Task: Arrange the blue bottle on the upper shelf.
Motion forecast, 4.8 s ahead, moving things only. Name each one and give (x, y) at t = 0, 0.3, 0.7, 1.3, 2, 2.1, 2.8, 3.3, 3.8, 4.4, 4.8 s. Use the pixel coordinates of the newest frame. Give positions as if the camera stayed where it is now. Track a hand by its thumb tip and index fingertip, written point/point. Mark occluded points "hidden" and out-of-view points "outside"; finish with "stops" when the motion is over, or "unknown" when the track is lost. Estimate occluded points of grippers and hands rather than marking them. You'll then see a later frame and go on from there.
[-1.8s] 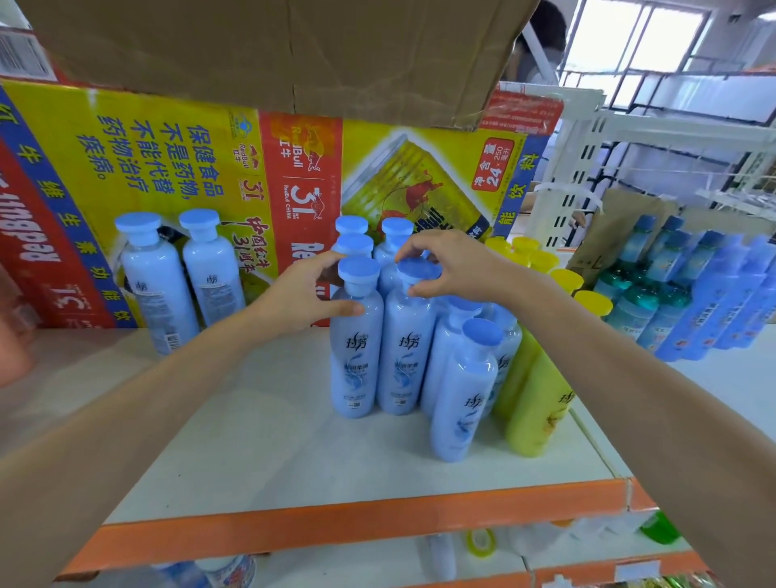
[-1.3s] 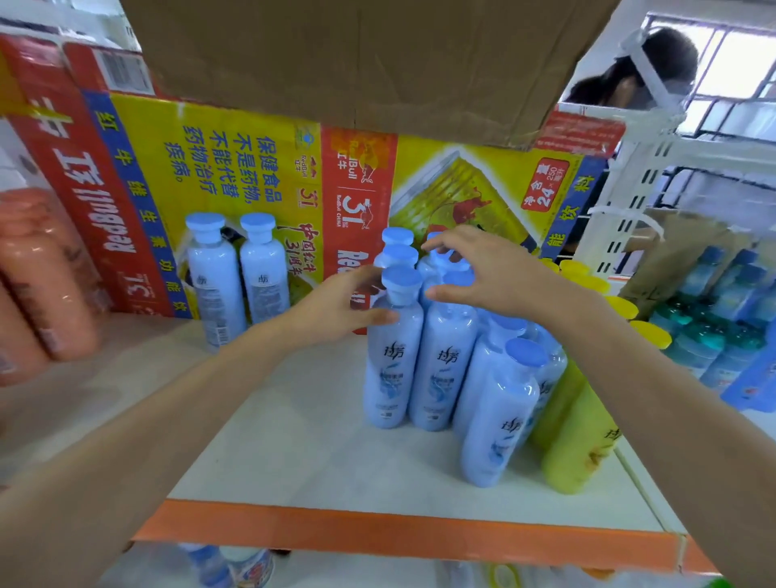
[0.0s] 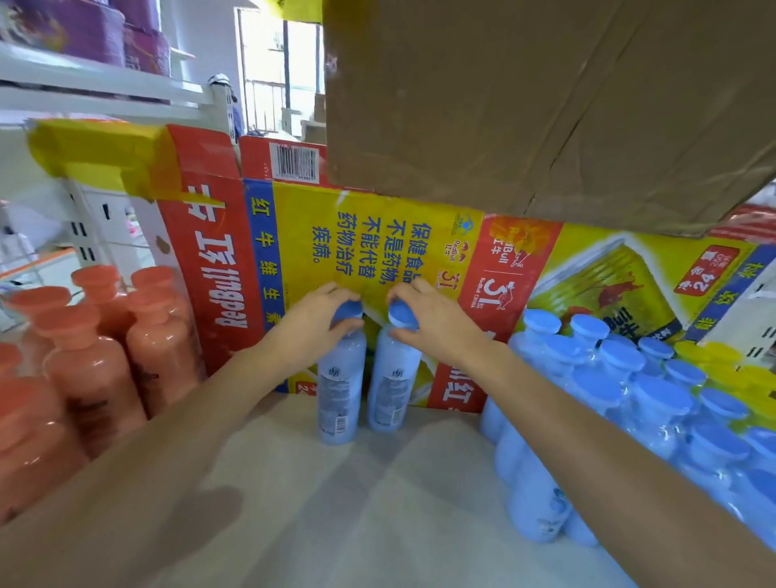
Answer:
light blue shampoo bottle: (341, 376) (342, 383) (370, 449) (550, 566) outside outside outside outside (639, 575) (655, 586) outside
light blue shampoo bottle: (394, 370) (395, 382) (437, 439) (610, 570) (710, 579) (720, 587) outside outside (704, 579) (690, 574) (699, 580)
left hand: (363, 317)/(363, 289) (368, 336)/(369, 304) (390, 363)/(394, 333) (557, 455)/(550, 410) (654, 476)/(650, 431) (652, 474)/(622, 427) (689, 495)/(613, 429) (648, 509)/(608, 450) (619, 498)/(599, 437) (655, 565)/(585, 459) (662, 525)/(592, 452)
right hand: (388, 331)/(388, 300) (396, 351)/(392, 321) (446, 391)/(428, 355) (607, 491)/(576, 444) (697, 502)/(673, 475) (700, 501)/(685, 477) (698, 496)/(694, 470) (694, 499)/(701, 442) (698, 482)/(689, 448) (665, 492)/(656, 440) (667, 496)/(653, 446)

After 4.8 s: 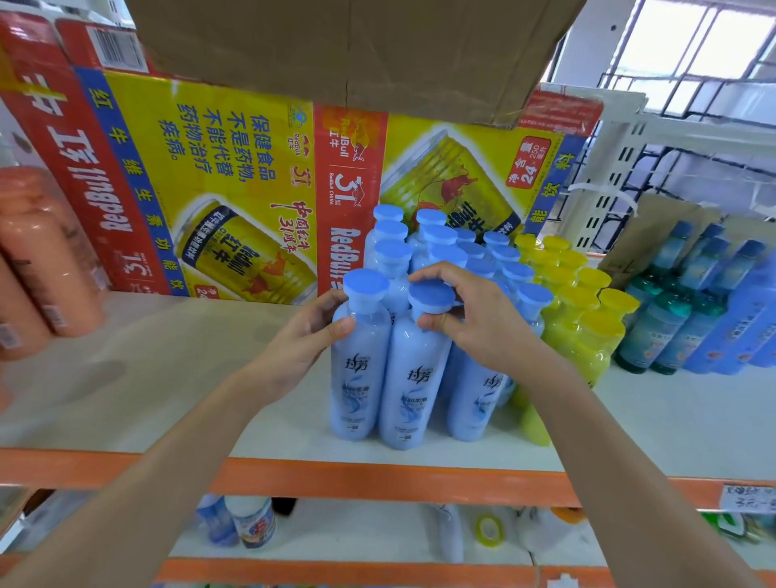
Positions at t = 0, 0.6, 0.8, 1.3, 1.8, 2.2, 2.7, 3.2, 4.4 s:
light blue shampoo bottle: (359, 359) (358, 357) (360, 357) (382, 355) (386, 352) (385, 352) (392, 349) stops
light blue shampoo bottle: (416, 369) (417, 370) (422, 368) (439, 360) stops
orange shampoo bottle: (15, 309) (15, 309) (15, 309) (15, 309) (15, 309) (15, 309) (15, 309) (15, 309) outside
left hand: (368, 319)/(370, 295) (369, 423)/(350, 374) (374, 419)/(350, 371) (390, 415)/(367, 367) (395, 409)/(371, 367) (395, 408)/(371, 366) (313, 366)/(289, 321) (23, 344)/(7, 291) outside
right hand: (411, 318)/(404, 281) (409, 321)/(404, 282) (419, 319)/(416, 280) (433, 310)/(428, 274) (436, 305)/(431, 270) (436, 309)/(429, 271) (366, 313)/(364, 246) (180, 312)/(184, 256) outside

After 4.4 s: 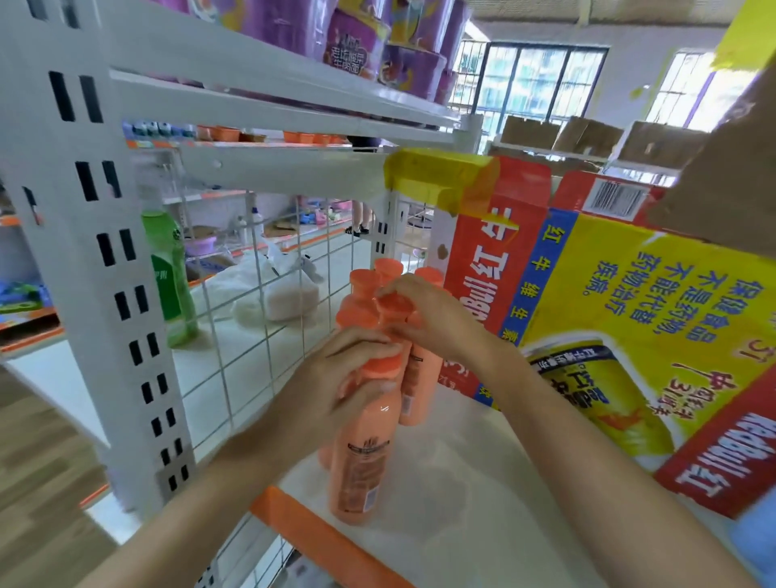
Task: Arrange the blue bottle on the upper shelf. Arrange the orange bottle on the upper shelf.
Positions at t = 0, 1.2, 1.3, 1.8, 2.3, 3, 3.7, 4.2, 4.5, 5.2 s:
orange shampoo bottle: (365, 439) (456, 490) (499, 493) (698, 493) (707, 448) (720, 431) (738, 436) (737, 445) (746, 453) (741, 461)
orange shampoo bottle: (393, 327) (584, 497) (640, 519) outside outside outside outside outside outside outside
left hand: (393, 379)/(404, 345) (469, 399)/(489, 380) (491, 400)/(507, 378) (687, 423)/(690, 394) (697, 393)/(711, 372) (730, 397)/(688, 361) (708, 371)/(678, 363) (725, 390)/(672, 356) (690, 376)/(698, 369) (711, 387)/(688, 366)
right hand: (385, 322)/(376, 290) (552, 416)/(542, 372) (590, 435)/(575, 385) (757, 462)/(730, 415) (770, 432)/(734, 386) (732, 409)/(720, 375) (757, 417)/(717, 389) (738, 403)/(722, 376) (748, 412)/(714, 379) (745, 420)/(719, 385)

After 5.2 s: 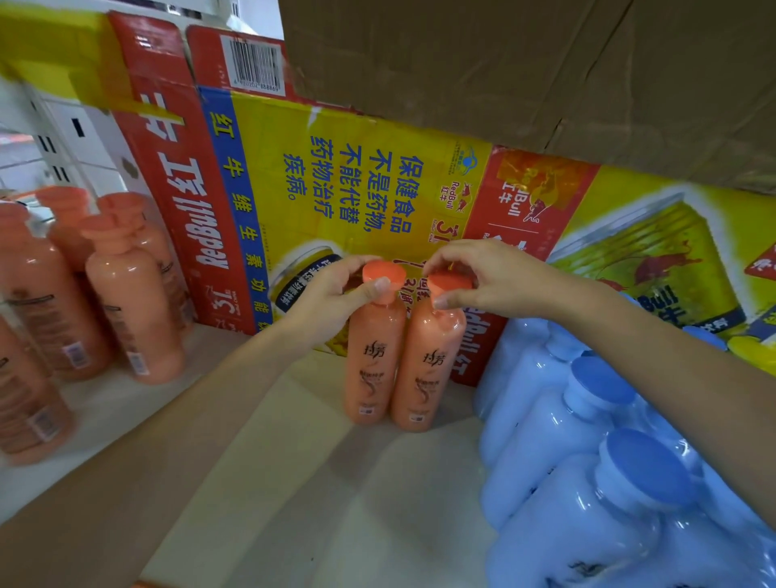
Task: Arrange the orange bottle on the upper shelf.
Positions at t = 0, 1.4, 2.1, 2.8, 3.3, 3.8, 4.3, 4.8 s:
orange shampoo bottle: (375, 347) (424, 336) stops
orange shampoo bottle: (430, 354) (479, 344) stops
left hand: (390, 277)/(393, 261) (450, 289)/(444, 249) (426, 367)/(413, 321) (426, 364)/(417, 321) (423, 368)/(419, 317) (474, 411)/(389, 324) (458, 388)/(401, 328) (437, 383)/(437, 334)
right hand: (427, 303)/(417, 274) (475, 302)/(467, 264) (479, 298)/(470, 264) (486, 295)/(471, 267) (483, 298)/(471, 266) (484, 303)/(470, 267) (483, 302)/(466, 264) (477, 295)/(470, 257)

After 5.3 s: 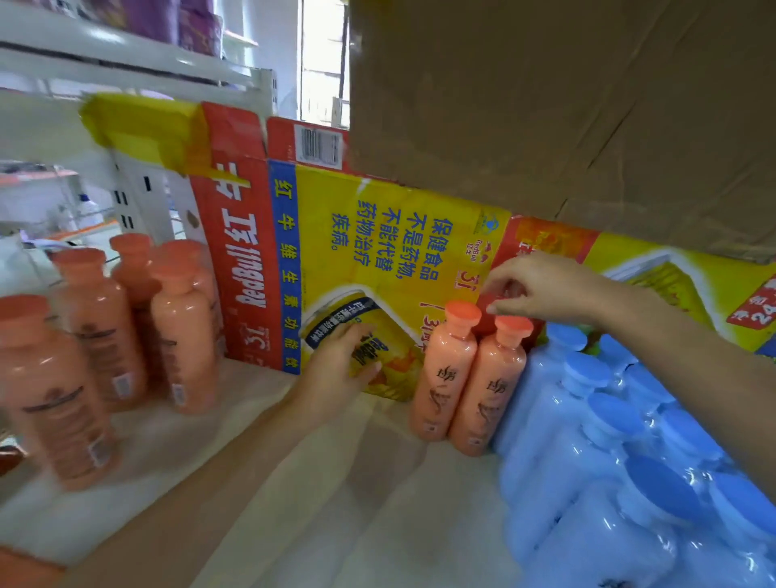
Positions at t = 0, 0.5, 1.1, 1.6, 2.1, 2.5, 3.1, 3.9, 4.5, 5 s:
orange shampoo bottle: (51, 394) (51, 394) outside outside (114, 408) (297, 411) (416, 433) (417, 419) (418, 418) (425, 411)
orange shampoo bottle: (186, 339) (186, 339) (180, 343) (184, 351) (294, 390) (429, 406) (476, 426) (488, 425) stops
left hand: (379, 358)/(374, 321) (116, 300)/(134, 272) (16, 325)/(50, 302) (34, 324)/(56, 292) (161, 326)/(173, 295) (337, 332)/(342, 304) (457, 358)/(459, 331) (477, 364)/(438, 328) (450, 370)/(458, 333) (480, 359)/(438, 319)
right hand: (481, 309)/(477, 291) (253, 285)/(237, 233) (155, 284)/(136, 262) (163, 299)/(148, 285) (282, 327)/(267, 315) (430, 353)/(413, 328) (489, 376)/(469, 351) (478, 354)/(503, 343) (492, 379)/(470, 340) (483, 368)/(485, 334)

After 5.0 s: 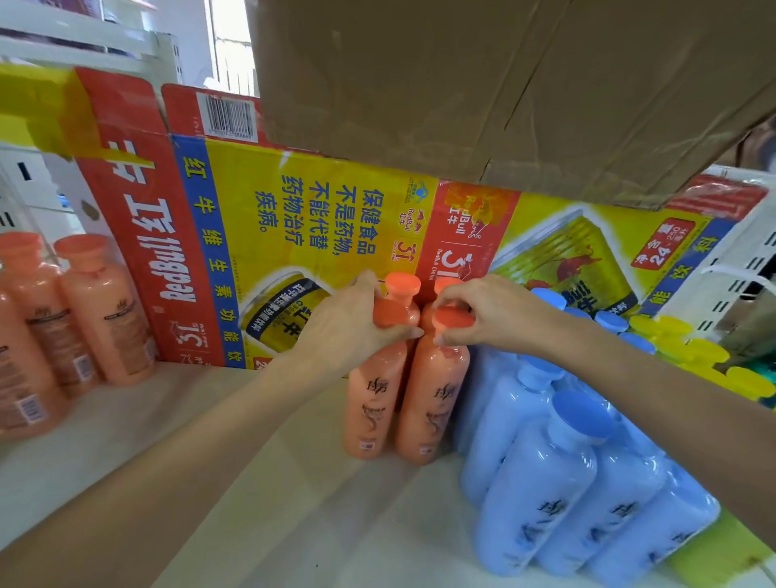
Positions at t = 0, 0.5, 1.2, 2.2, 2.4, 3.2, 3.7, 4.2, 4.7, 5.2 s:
orange shampoo bottle: (376, 383) (376, 378) (390, 377) (389, 374) (390, 373) (390, 374) (389, 376) (390, 376) (394, 387) (394, 387)
left hand: (424, 326)/(380, 292) (395, 410)/(370, 358) (389, 440)/(377, 398) (389, 430)/(379, 387) (389, 430)/(381, 386) (392, 428)/(383, 389) (397, 430)/(381, 394) (399, 433)/(380, 395) (364, 406)/(346, 360) (59, 304)/(63, 257)
right hand: (427, 335)/(427, 302) (438, 343)/(419, 308) (442, 336)/(430, 304) (443, 337)/(432, 303) (445, 337)/(435, 304) (450, 336)/(439, 305) (449, 335)/(438, 301) (450, 340)/(437, 305) (432, 321)/(417, 271) (202, 300)/(179, 234)

